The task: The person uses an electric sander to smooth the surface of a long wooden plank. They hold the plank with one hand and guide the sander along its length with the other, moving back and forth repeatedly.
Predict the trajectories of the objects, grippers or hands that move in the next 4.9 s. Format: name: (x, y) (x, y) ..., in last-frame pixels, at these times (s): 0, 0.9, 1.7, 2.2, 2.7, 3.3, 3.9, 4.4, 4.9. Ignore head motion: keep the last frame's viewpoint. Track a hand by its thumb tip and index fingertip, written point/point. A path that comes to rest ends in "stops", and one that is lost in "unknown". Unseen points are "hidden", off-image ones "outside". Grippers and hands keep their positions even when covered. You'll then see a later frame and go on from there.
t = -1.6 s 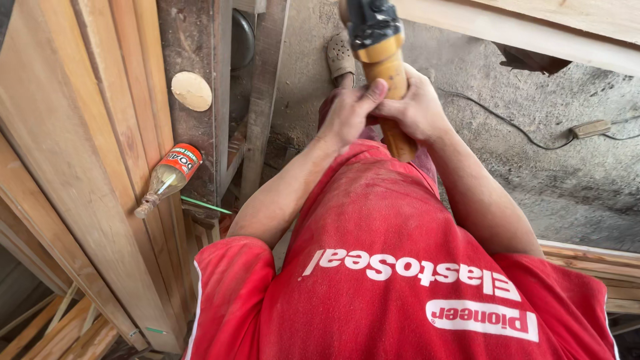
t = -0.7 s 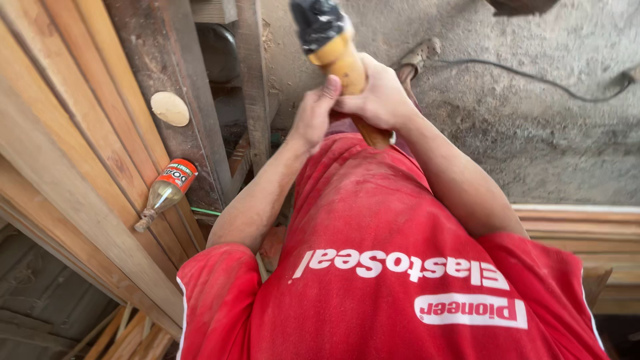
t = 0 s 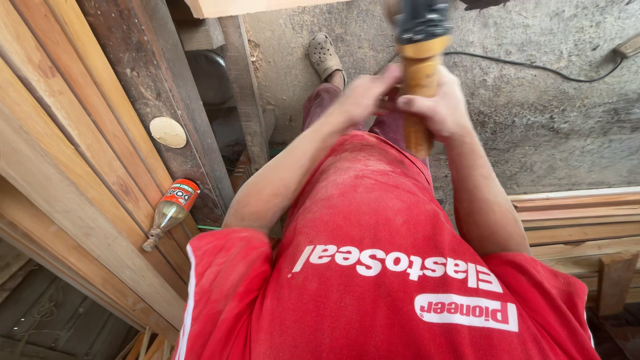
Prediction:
yellow and black electric sander: (421, 66) (537, 67) (517, 73) (541, 65) (308, 72) (184, 79) (307, 62) (451, 51) (603, 42)
left hand: (394, 67)/(402, 87) (365, 33)/outside (391, 44)/outside (345, 33)/outside (302, 89)/(330, 85) (171, 100)/(217, 93) (295, 74)/(324, 84) (444, 59)/(448, 77) (414, 21)/outside
right hand: (403, 101)/(406, 72) (515, 92)/(521, 73) (497, 103)/(504, 81) (516, 97)/(516, 78) (302, 107)/(301, 81) (189, 112)/(193, 85) (299, 98)/(303, 73) (438, 84)/(443, 59) (566, 69)/(573, 50)

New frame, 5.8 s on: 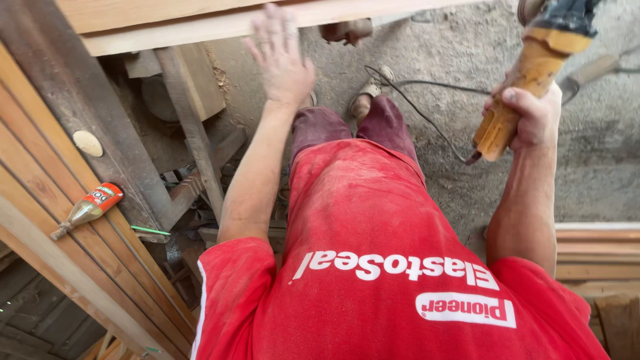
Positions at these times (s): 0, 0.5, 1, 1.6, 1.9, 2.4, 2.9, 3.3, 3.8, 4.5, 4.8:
yellow and black electric sander: (539, 62) (364, 46) (234, 61) (167, 73) (219, 47) (205, 73) (193, 78) (172, 67) (193, 57) (317, 44) (312, 58)
left hand: (308, 53)/(285, 5) (197, 51)/(165, 42) (159, 62)/(164, 58) (150, 64)/(162, 54) (150, 63)/(159, 53) (203, 102)/(218, 85) (183, 95)/(233, 88) (164, 83)/(218, 77) (186, 69)/(235, 67) (315, 55)/(348, 71) (310, 72)/(331, 84)
right hand: (510, 93)/(511, 80) (348, 81)/(355, 59) (236, 100)/(242, 76) (172, 105)/(184, 85) (216, 79)/(233, 64) (205, 110)/(215, 85) (192, 114)/(196, 93) (175, 106)/(179, 84) (195, 92)/(195, 69) (308, 82)/(312, 63) (299, 95)/(300, 76)

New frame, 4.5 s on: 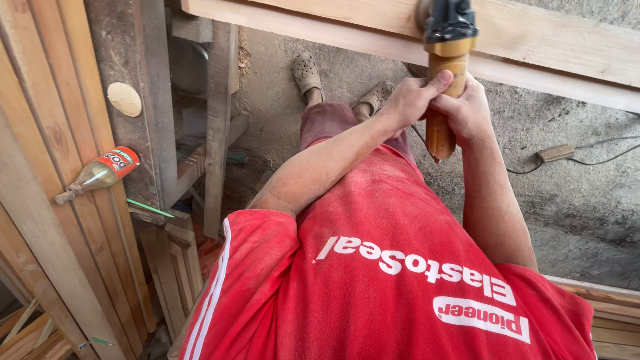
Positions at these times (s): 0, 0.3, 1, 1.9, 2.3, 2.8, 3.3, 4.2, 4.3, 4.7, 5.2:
yellow and black electric sander: (448, 66) (439, 77) (263, 38) (417, 78) (465, 115) (521, 149) (510, 131) (573, 194) (572, 178) (588, 186) (519, 150)
left hand: (446, 76)/(449, 99) (438, 90)/(426, 104) (258, 48)/(296, 64) (416, 86)/(415, 105) (415, 79)/(410, 74) (388, 27)/outside (423, 51)/(436, 2) (403, 39)/outside (401, 37)/outside (396, 32)/outside (393, 32)/outside
right hand: (431, 97)/(435, 80) (417, 106)/(418, 88) (261, 76)/(267, 51) (400, 105)/(407, 85) (443, 136)/(449, 121) (505, 157)/(504, 146) (498, 140)/(498, 127) (590, 187)/(582, 178) (568, 180)/(565, 169) (580, 189)/(574, 179) (505, 166)/(508, 151)

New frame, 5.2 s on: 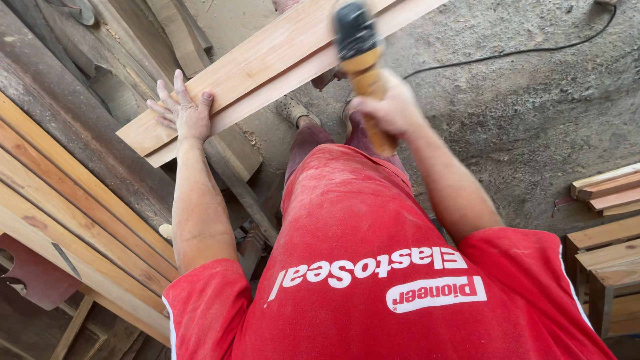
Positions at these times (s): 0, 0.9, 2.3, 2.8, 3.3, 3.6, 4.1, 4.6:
yellow and black electric sander: (363, 74) (344, 67) (483, 32) (398, 36) (354, 29) (264, 85) (150, 153) (208, 82)
left hand: (212, 94)/(177, 74) (214, 97)/(179, 76) (217, 94)/(181, 73) (217, 95)/(184, 76) (204, 99)/(170, 90) (153, 137)/(109, 146) (158, 154)/(134, 141) (157, 154)/(132, 143)
right hand: (356, 104)/(363, 79) (336, 94)/(343, 71) (475, 20)/(481, 8) (387, 53)/(389, 38) (344, 62)/(352, 45) (262, 116)/(269, 98) (161, 177)/(162, 156) (207, 111)/(224, 94)

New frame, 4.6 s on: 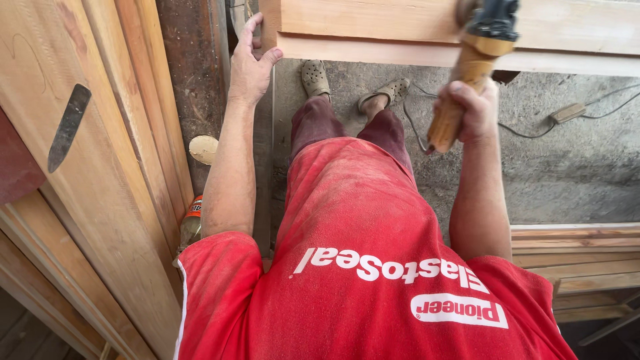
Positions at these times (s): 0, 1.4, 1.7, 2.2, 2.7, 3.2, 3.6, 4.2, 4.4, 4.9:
yellow and black electric sander: (476, 62) (545, 123) (533, 115) (593, 146) (576, 137) (605, 139) (567, 124) (604, 148) (563, 138) (623, 129)
left hand: (281, 52)/(259, 13) (418, 95)/(431, 29) (427, 99)/(446, 28) (413, 96)/(425, 22) (404, 92)/(414, 14) (399, 95)/(409, 19) (397, 95)/(407, 20) (394, 94)/(403, 16) (393, 93)/(398, 16) (396, 83)/(387, 29)
right hand: (454, 85)/(457, 75) (533, 129)/(531, 121) (519, 128)/(520, 115) (591, 146)/(585, 137) (560, 155)/(560, 138) (591, 146)/(590, 136) (552, 141)/(552, 126) (591, 157)/(589, 143) (550, 157)/(550, 137) (603, 139)/(597, 128)

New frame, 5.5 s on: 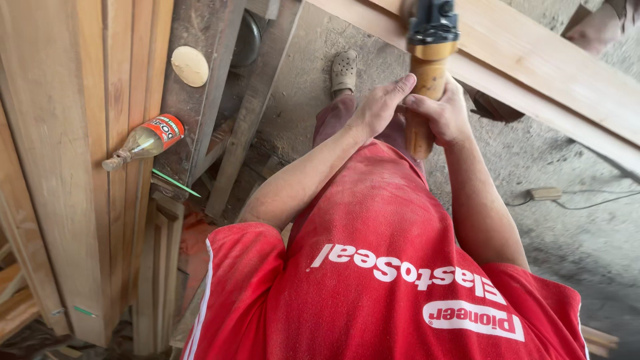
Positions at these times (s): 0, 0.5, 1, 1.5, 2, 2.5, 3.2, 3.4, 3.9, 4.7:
yellow and black electric sander: (429, 70) (362, 41) (378, 34) (468, 80) (490, 97) (361, 42) (329, 20) (369, 35) (365, 34) (531, 95)
left hand: (411, 78)/(419, 90) (359, 47)/(379, 70) (370, 40)/(393, 59) (467, 85)/(470, 106) (491, 105)/(468, 127) (352, 52)/(378, 67) (317, 29)/(353, 44) (364, 46)/(385, 71) (353, 39)/(381, 60) (525, 102)/(495, 118)
right hand: (410, 98)/(417, 77) (345, 73)/(353, 50) (366, 65)/(372, 43) (450, 108)/(458, 85) (470, 121)/(472, 106) (349, 75)/(354, 57) (319, 57)/(330, 36) (347, 71)/(354, 46) (350, 66)/(360, 40) (513, 115)/(514, 99)

